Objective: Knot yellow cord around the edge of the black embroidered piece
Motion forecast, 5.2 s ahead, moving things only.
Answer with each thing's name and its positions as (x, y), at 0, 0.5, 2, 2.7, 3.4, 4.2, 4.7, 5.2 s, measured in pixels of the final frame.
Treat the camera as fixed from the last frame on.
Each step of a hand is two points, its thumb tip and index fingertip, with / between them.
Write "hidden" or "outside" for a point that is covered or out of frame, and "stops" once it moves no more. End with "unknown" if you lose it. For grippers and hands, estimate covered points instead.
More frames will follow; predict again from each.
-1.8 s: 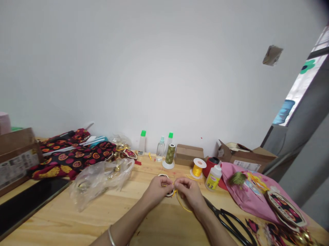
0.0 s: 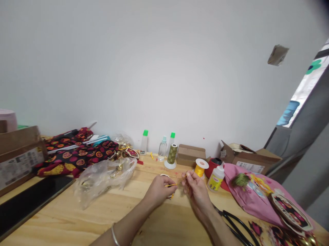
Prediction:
right hand: (187, 174)/(185, 176) (188, 173)/(188, 178) (179, 183)/(174, 184) (177, 184)/(174, 185) (178, 182)/(176, 183) (177, 184)/(176, 190) (177, 181)/(178, 186) (177, 179)/(178, 183)

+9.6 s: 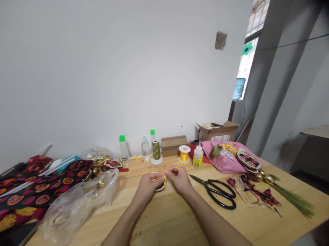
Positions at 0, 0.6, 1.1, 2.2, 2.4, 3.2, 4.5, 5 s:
right hand: (166, 171)/(167, 174) (169, 166)/(168, 168) (167, 171)/(162, 166) (166, 171)/(164, 175) stops

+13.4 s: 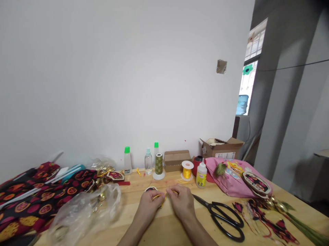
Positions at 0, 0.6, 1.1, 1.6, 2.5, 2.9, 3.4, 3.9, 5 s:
left hand: (166, 194)/(166, 201) (165, 191)/(165, 199) (165, 192)/(166, 201) (165, 192)/(167, 200) (165, 192)/(167, 197) (165, 193)/(167, 200) (165, 193)/(167, 197) (166, 194)/(168, 195) (166, 194)/(167, 197)

